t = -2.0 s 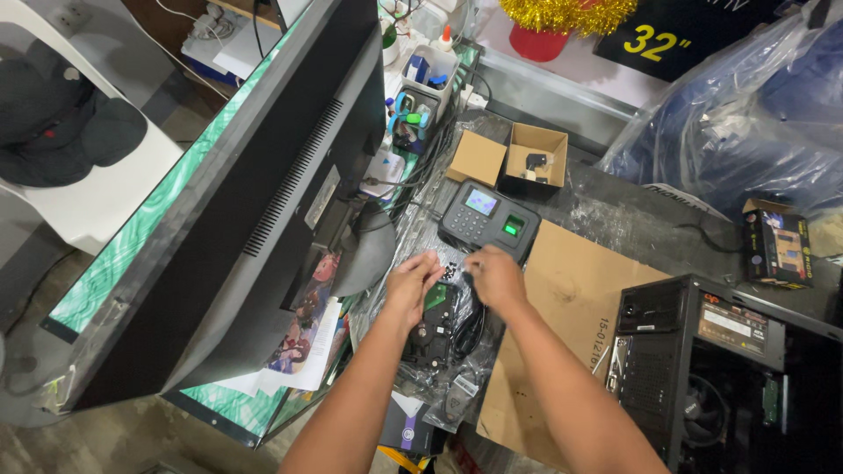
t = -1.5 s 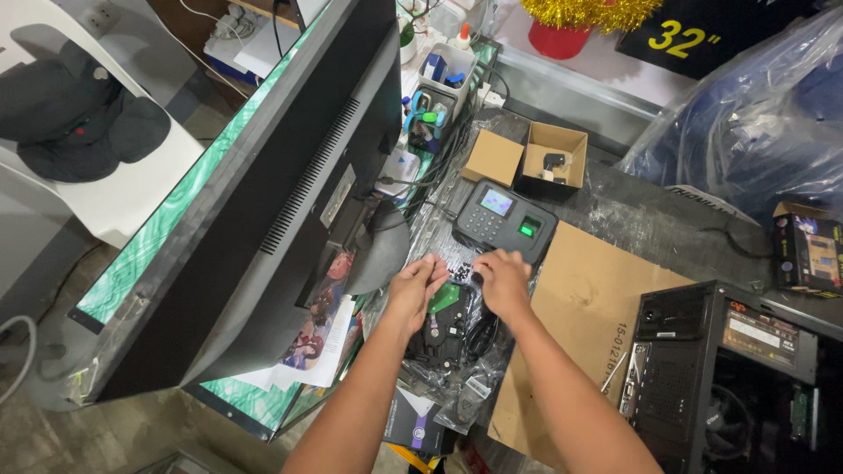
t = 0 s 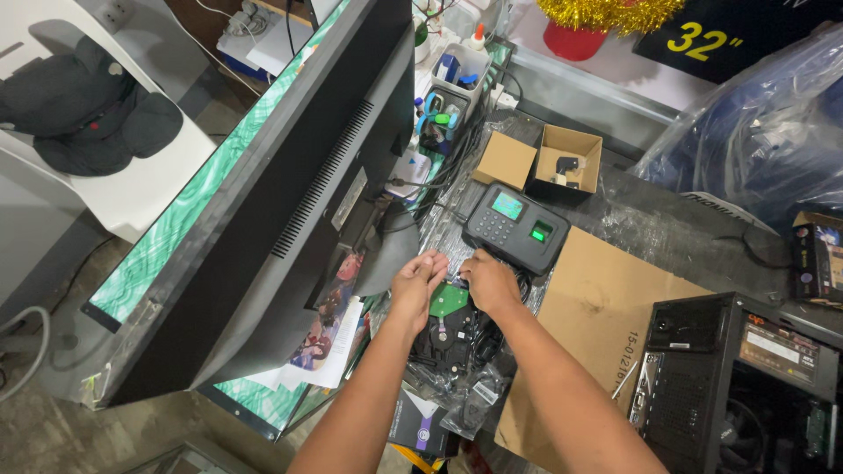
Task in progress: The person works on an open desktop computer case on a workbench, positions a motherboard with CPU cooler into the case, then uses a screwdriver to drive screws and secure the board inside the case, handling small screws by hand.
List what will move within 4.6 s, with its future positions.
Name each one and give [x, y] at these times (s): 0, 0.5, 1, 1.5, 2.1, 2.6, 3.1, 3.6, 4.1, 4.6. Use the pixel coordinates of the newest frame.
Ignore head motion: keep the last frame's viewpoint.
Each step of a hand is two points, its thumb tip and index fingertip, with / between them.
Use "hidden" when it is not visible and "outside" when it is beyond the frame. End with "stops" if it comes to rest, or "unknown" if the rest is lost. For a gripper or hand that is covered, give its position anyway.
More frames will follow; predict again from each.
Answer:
left hand: [428, 258]/[436, 252] [426, 258]/[433, 251] [459, 270]/[470, 265] [423, 260]/[444, 256] [423, 252]/[450, 246] unknown
right hand: [465, 273]/[463, 274] [462, 270]/[462, 269] [476, 265]/[476, 263] [475, 281]/[478, 284] [472, 280]/[475, 277] [473, 274]/[478, 273] [477, 276]/[479, 268] [718, 288]/[717, 271] outside outside

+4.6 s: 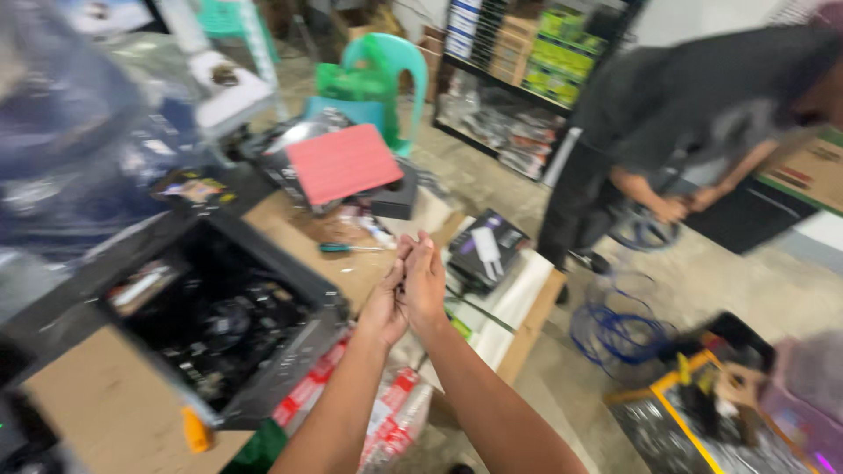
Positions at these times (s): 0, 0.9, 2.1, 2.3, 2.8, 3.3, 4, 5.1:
long orange-handled screwdriver: hidden outside outside outside outside outside [837, 385] [252, 245]
left hand: [398, 264]/[410, 246] [664, 396]/[692, 417] outside outside outside outside [703, 325]/[709, 343] [252, 290]/[248, 283]
right hand: [430, 244]/[418, 232] [728, 419]/[750, 410] outside outside outside outside [758, 382]/[752, 383] [301, 206]/[313, 196]

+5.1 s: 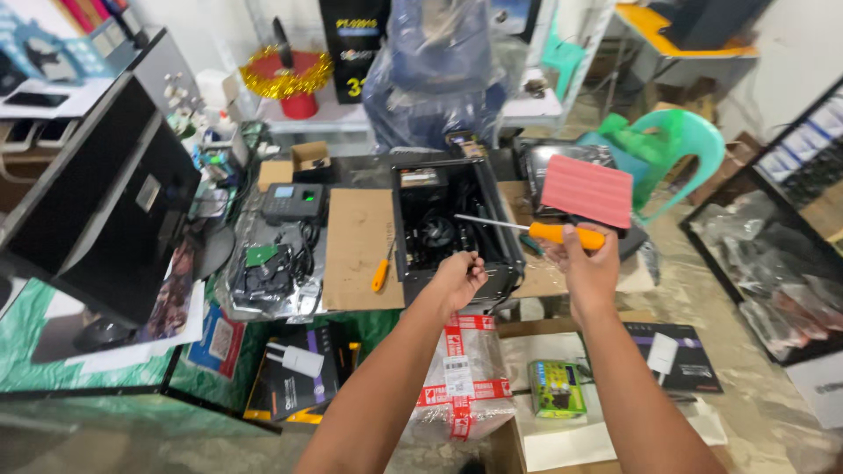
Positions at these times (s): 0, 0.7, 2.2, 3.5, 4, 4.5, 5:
long orange-handled screwdriver: [529, 229] [459, 183] [441, 160] [431, 166] [434, 164] [438, 172] [418, 196]
handful of small black screws: [472, 269] [408, 255] [397, 235] [398, 234] [396, 231] [381, 234] [365, 237]
left hand: [475, 260]/[477, 254] [406, 238]/[414, 229] [397, 214]/[402, 213] [391, 208]/[400, 212] [385, 205]/[399, 207] [374, 208]/[378, 206] [369, 223]/[374, 203]
right hand: [570, 229]/[581, 228] [481, 176]/[490, 171] [469, 157]/[479, 151] [457, 170]/[467, 159] [463, 165]/[475, 155] [461, 171]/[473, 160] [431, 200]/[440, 189]

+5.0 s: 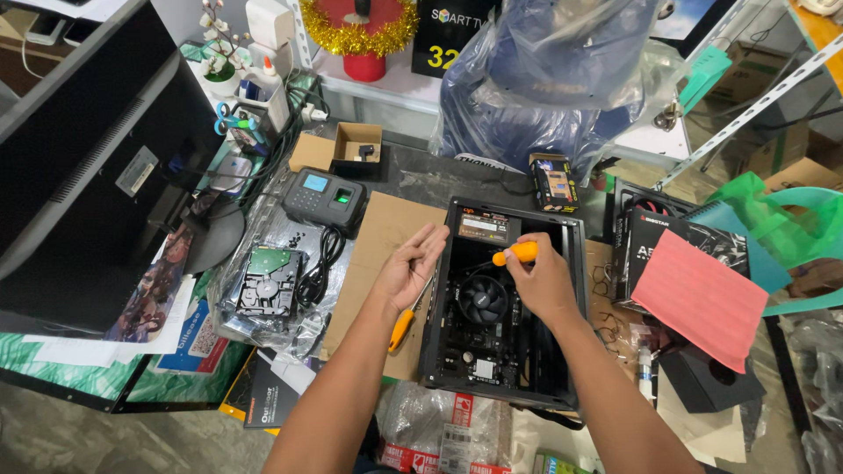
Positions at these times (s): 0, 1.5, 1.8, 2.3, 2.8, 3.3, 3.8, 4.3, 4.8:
long orange-handled screwdriver: [498, 259] [474, 258] [470, 255] [464, 243] [465, 245] [467, 247] [467, 244] [469, 240] [483, 239]
handful of small black screws: [412, 263] [389, 271] [392, 276] hidden hidden hidden hidden hidden hidden
left hand: [422, 250]/[434, 223] [386, 243]/[398, 233] [397, 257]/[408, 238] [412, 242]/[420, 248] [476, 253]/[466, 237] [477, 254]/[469, 245] [478, 253]/[468, 245] [476, 251]/[469, 246] [451, 246]/[454, 237]
right hand: [508, 253]/[523, 241] [477, 258]/[488, 239] [460, 248]/[482, 235] [458, 239]/[474, 224] [461, 233]/[482, 223] [457, 239]/[471, 228] [461, 238]/[475, 230] [466, 246]/[472, 219] [500, 233]/[504, 214]

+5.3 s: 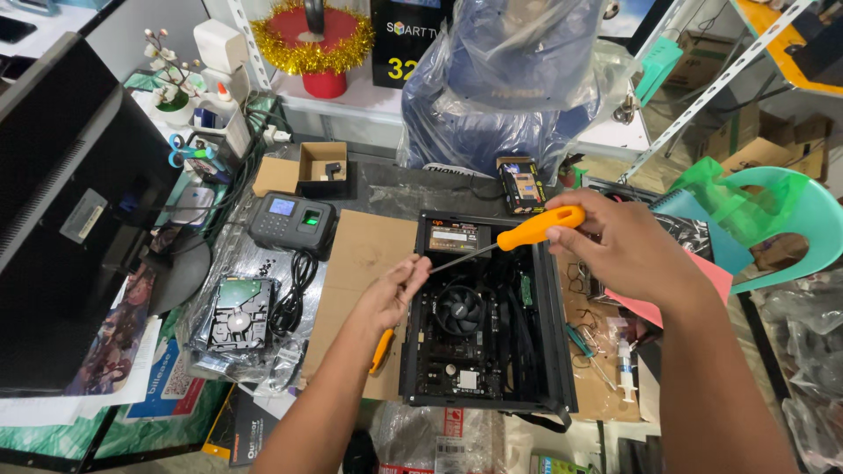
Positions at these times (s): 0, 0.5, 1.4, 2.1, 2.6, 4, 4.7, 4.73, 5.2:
long orange-handled screwdriver: [501, 242] [480, 238] [473, 227] [488, 225] [499, 222] [493, 232] [498, 235] [498, 238] [494, 241]
left hand: [406, 260]/[419, 256] [401, 256]/[413, 256] [385, 235]/[395, 242] [388, 230]/[404, 238] [386, 225]/[403, 233] [386, 219]/[400, 229] [405, 225]/[417, 236] stops
right hand: [557, 234]/[549, 206] [533, 233]/[529, 201] [532, 228]/[530, 196] [550, 226]/[552, 201] [560, 225]/[564, 198] [559, 245]/[561, 213] [551, 255]/[562, 214] [546, 256]/[560, 216] [536, 255]/[554, 225]

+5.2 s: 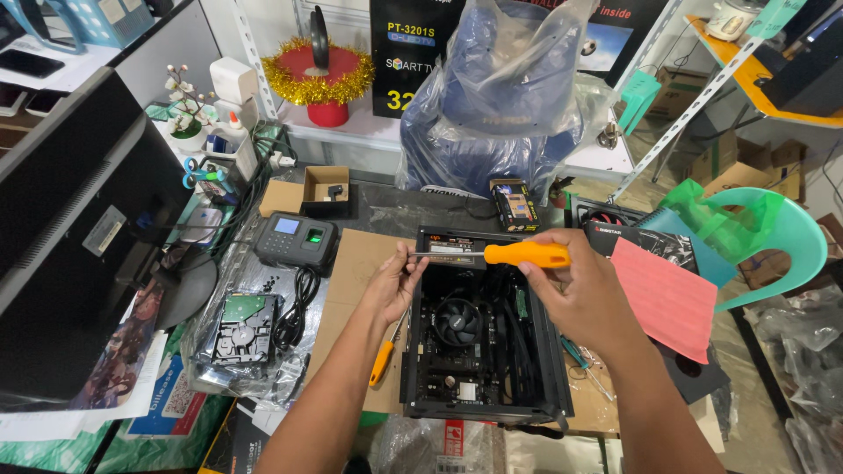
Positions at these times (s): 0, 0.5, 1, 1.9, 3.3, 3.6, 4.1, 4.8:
long orange-handled screwdriver: [486, 254] [488, 255] [516, 240] [474, 280] [460, 287] [458, 284] [449, 285] [472, 276]
left hand: [398, 245]/[412, 255] [398, 240]/[418, 251] [397, 278]/[407, 252] [471, 355]/[476, 329] [478, 361]/[470, 314] [479, 360]/[471, 312] [478, 361]/[470, 312] [477, 317]/[463, 309]
right hand: [525, 266]/[541, 238] [529, 269]/[543, 240] [556, 256]/[576, 230] [494, 282]/[503, 262] [470, 287]/[475, 269] [467, 286]/[472, 269] [458, 290]/[458, 267] [487, 281]/[491, 256]

